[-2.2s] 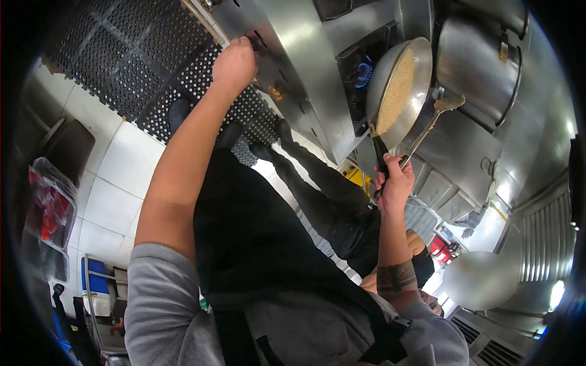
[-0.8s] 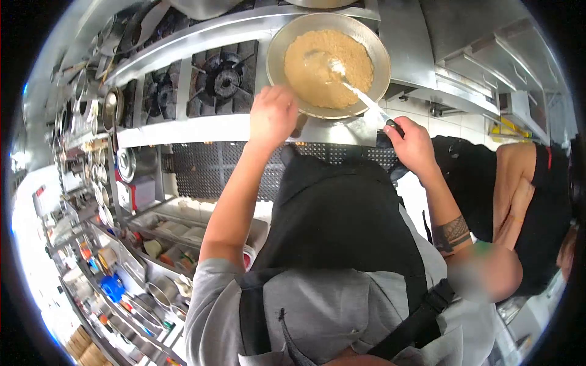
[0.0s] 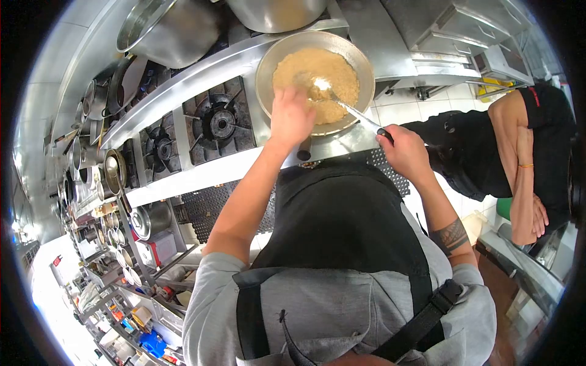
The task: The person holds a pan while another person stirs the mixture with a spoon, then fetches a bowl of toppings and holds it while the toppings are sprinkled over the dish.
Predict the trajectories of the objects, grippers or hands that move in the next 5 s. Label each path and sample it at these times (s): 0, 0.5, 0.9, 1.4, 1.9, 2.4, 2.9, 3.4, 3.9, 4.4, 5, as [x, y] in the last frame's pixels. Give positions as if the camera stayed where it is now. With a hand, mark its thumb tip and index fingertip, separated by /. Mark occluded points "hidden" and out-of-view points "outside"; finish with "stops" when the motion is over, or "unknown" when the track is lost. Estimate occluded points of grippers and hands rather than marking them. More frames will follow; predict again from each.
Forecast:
long metal spoon with dark handle: [349, 108] [349, 108] [348, 104] [346, 110] [352, 109] [356, 124] [345, 114] [336, 117] [328, 118] [339, 124] [370, 108]
left hand: [309, 109]/[306, 90] [316, 118]/[315, 106] [317, 108]/[313, 90] [327, 108]/[322, 100] [297, 125]/[350, 117] [176, 283]/outside [341, 182]/[434, 244] [308, 154]/[305, 158] [406, 281]/[438, 196] [424, 305]/[462, 249] [310, 164]/[299, 139]
right hand: [380, 137]/[389, 137] [381, 133]/[389, 134] [380, 129]/[389, 131] [379, 135]/[388, 136] [381, 133]/[389, 134] [375, 140]/[383, 141] [382, 152]/[386, 152] [368, 154]/[374, 153] [359, 152]/[365, 151] [362, 157]/[369, 155] [383, 139]/[390, 137]

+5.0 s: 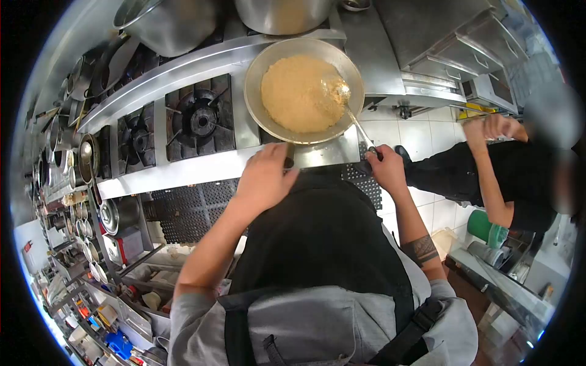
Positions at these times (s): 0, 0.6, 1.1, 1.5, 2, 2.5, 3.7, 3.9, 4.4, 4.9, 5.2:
long metal spoon with dark handle: [355, 122] [331, 120] [330, 130] [328, 128] [340, 126] [345, 126] [322, 131] stops
left hand: [296, 173]/[288, 145] [284, 140]/[276, 109] [288, 139]/[282, 106] [295, 141]/[292, 121] [175, 326]/outside [172, 266]/[272, 342] [222, 214]/[221, 215] [243, 228]/[241, 226] [284, 291]/[276, 289] [279, 330]/[280, 327] [209, 357]/[207, 352]
right hand: [369, 154]/[375, 152] [358, 154]/[364, 150] [359, 165]/[366, 160] [358, 163]/[365, 159] [362, 160]/[368, 156] [364, 162]/[370, 160] [364, 190]/[365, 196] [370, 225]/[369, 228] [382, 209]/[383, 211] [330, 227]/[333, 225] [322, 256]/[325, 253]

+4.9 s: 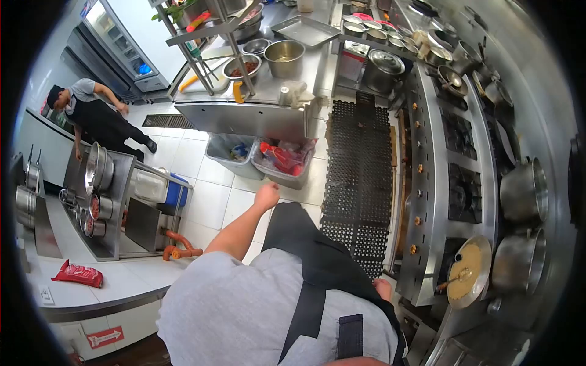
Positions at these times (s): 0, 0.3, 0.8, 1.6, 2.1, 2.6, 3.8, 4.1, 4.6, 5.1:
long metal spoon with dark handle: [452, 280] [452, 280] [452, 280] [452, 280] [455, 280] [467, 286] [500, 269] stops
steel bowl of reddish-brown toppings: [242, 68] [242, 68] [239, 66] [305, 50] [411, 191] [450, 219] [482, 233] [485, 244] stops
left hand: [276, 191]/[275, 192] [275, 88]/[276, 88] [250, 69]/[253, 67] [294, 64]/[299, 65] [388, 188]/[387, 191] [436, 209]/[430, 214] [472, 222]/[466, 225] [475, 232]/[470, 237] stops
right hand: [376, 278]/[374, 280] [355, 266]/[355, 269] [329, 260]/[330, 265] [379, 271]/[368, 266] [446, 290]/[441, 285] [446, 306]/[441, 304] [455, 303]/[456, 307] [482, 248]/[489, 248] [479, 244]/[490, 243] [480, 252]/[483, 249]

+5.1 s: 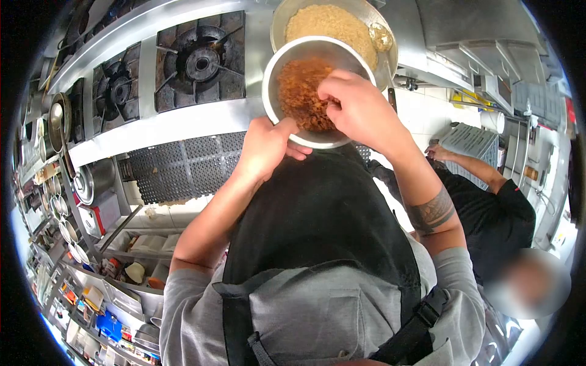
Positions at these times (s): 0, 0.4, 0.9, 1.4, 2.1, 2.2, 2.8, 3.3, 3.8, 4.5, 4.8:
steel bowl of reddish-brown toppings: [317, 91] [281, 76] [254, 93] [265, 88] [288, 76] [287, 77] [270, 70] [252, 84] [257, 81] [288, 73] [275, 70]
left hand: [295, 124]/[300, 128] [263, 109]/[270, 116] [239, 127]/[248, 132] [248, 121]/[256, 128] [268, 109]/[275, 116] [267, 109]/[274, 116] [254, 104]/[262, 108] [238, 118]/[245, 122] [242, 114]/[250, 120] [268, 106]/[272, 110] [259, 103]/[266, 108]
right hand: [333, 103]/[327, 90] [368, 41]/[365, 35] outside [369, 32]/[366, 28] [291, 90]/[284, 68] [297, 89]/[291, 76] [354, 35]/[349, 26] [340, 8]/[336, 4] [366, 34]/[366, 31] [297, 77]/[290, 71] [330, 43]/[326, 37]

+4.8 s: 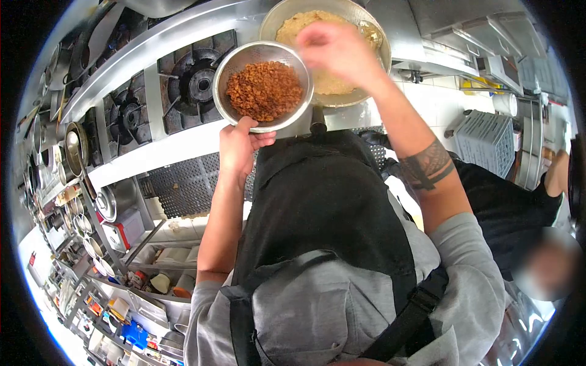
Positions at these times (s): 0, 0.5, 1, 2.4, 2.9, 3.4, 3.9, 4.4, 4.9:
steel bowl of reddish-brown toppings: [263, 87] [250, 96] [247, 104] [253, 99] [252, 102] [270, 97] [259, 99] [274, 94] [262, 91]
left hand: [251, 120]/[260, 123] [241, 129]/[248, 130] [238, 136]/[246, 138] [242, 132]/[252, 136] [244, 137]/[254, 140] [257, 132]/[266, 135] [247, 132]/[256, 136] [261, 127]/[270, 132] [249, 124]/[258, 128]
right hand: [306, 53]/[302, 48] [356, 7]/[353, 4] [362, 47]/[357, 43] [299, 19]/[298, 18] [265, 109]/[260, 102] [289, 94]/[284, 91] [340, 58]/[338, 53] [287, 98]/[284, 95] [358, 4]/[358, 2]

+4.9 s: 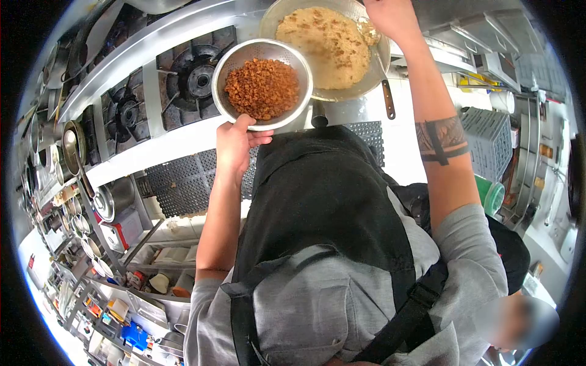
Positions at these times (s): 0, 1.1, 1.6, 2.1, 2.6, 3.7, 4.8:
steel bowl of reddish-brown toppings: [262, 84] [265, 89] [239, 124] [244, 174] [276, 248] [287, 272] [270, 332]
left hand: [249, 117]/[258, 121] [251, 124]/[260, 128] [231, 159]/[240, 158] [245, 208]/[252, 204] [285, 269]/[288, 263] [294, 289]/[299, 285] [283, 335]/[284, 329]
right hand: outside [304, 35]/[299, 33] outside [337, 121]/[336, 114] [307, 112]/[304, 139] [321, 204]/[316, 195] [269, 341]/[265, 341]

